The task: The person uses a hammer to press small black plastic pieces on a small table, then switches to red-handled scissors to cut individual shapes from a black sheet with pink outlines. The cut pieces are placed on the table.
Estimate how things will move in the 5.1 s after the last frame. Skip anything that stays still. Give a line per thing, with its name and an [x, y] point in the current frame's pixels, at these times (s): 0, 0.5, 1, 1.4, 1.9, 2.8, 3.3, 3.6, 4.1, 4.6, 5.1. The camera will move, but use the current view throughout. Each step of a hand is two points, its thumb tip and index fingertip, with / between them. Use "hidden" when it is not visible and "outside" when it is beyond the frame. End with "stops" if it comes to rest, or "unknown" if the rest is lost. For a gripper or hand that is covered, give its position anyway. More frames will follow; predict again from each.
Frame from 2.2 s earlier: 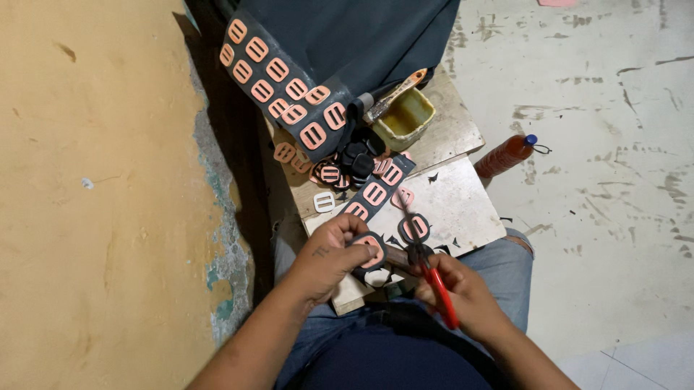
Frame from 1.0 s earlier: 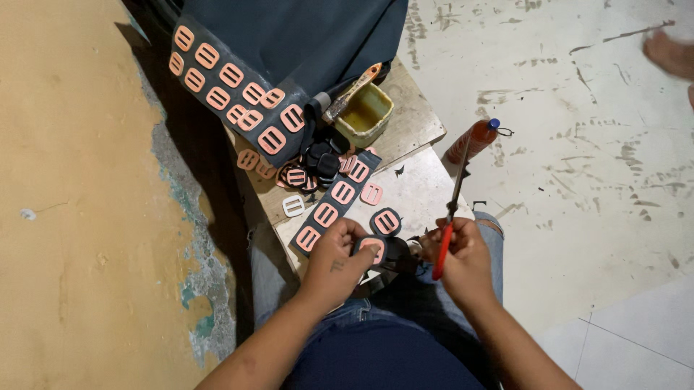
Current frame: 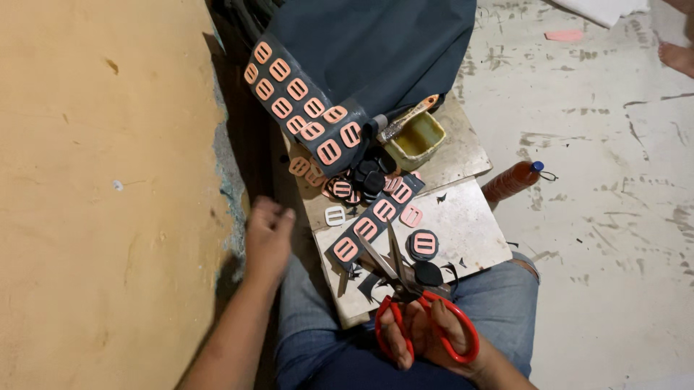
red-handled scissors: [410, 292] [407, 299] [393, 285] [389, 284] [391, 283] [423, 317] [407, 285] [408, 286] [426, 295] [450, 239] [407, 283]
black cut piece with pink buckle: hidden hidden hidden hidden [345, 248] [342, 229] [371, 246] [373, 252] [367, 257] [407, 254] [364, 248]
left hand: [296, 212]/[277, 196] [353, 252]/[339, 232] [346, 236]/[350, 231] [351, 243]/[354, 237] [348, 244]/[353, 240] [347, 227]/[349, 224] [374, 245]/[383, 244] [373, 249]/[381, 247] [371, 259]/[381, 252] [395, 267]/[394, 248] [367, 243]/[372, 242]
right hand: [442, 303]/[386, 321] [409, 315]/[393, 302] [393, 298]/[386, 306] [384, 293]/[380, 298] [386, 292]/[382, 301] [413, 340]/[415, 323] [398, 295]/[392, 282] [402, 296]/[394, 291] [424, 309]/[416, 306] [419, 265]/[425, 245] [399, 297]/[392, 286]

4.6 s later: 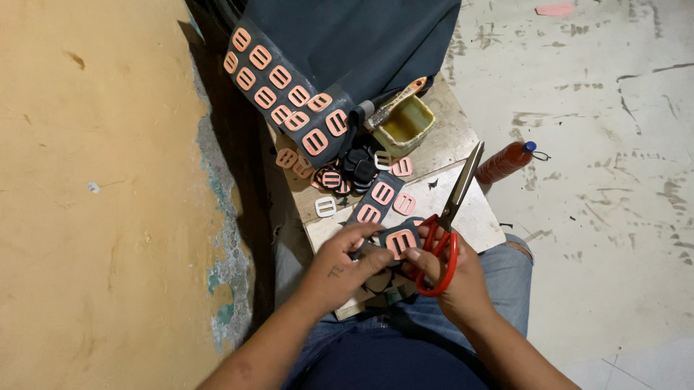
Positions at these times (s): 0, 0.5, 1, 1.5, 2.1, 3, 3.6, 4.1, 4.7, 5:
red-handled scissors: [444, 225] [401, 271] [403, 274] [418, 277] [406, 273] [409, 283] [407, 280] [411, 280] [407, 286] [385, 308]
black cut piece with pink buckle: [400, 243] [357, 239] [359, 245] [356, 252] [355, 234] [358, 249] [366, 253] [367, 253] [370, 241] [403, 223]
left hand: [388, 257]/[387, 238] [359, 234]/[365, 232] [361, 237]/[368, 236] [367, 251]/[366, 239] [364, 235]/[371, 230] [366, 249]/[374, 243] [375, 254]/[379, 246] [372, 255]/[379, 246] [374, 247]/[376, 230] [405, 223]/[394, 197]
right hand: [412, 253]/[418, 232] [394, 286]/[387, 275] [399, 285]/[390, 277] [411, 290]/[406, 282] [398, 289]/[392, 274] [409, 297]/[402, 294] [402, 293]/[396, 287] [404, 290]/[396, 286] [400, 296]/[404, 306] [379, 324]/[389, 324]

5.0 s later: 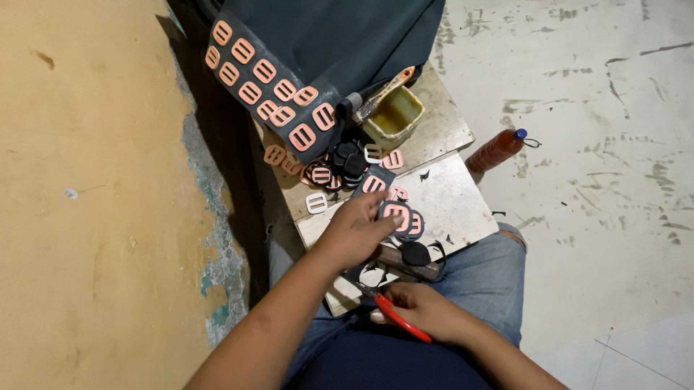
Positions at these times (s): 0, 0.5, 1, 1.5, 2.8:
red-handled scissors: [382, 302] [399, 267] [392, 275] [390, 280] [383, 269]
narrow black strip with pink buckles: [373, 184] [373, 184] [373, 184] [373, 184] [351, 212]
left hand: [398, 216]/[387, 190] [360, 220]/[361, 231] [294, 200]/[303, 200] [284, 213]/[254, 196] [337, 229]/[343, 223]
right hand: [376, 319]/[385, 318] [412, 266]/[383, 290] [402, 281]/[383, 300] [400, 287]/[381, 300] [379, 281]/[377, 283]

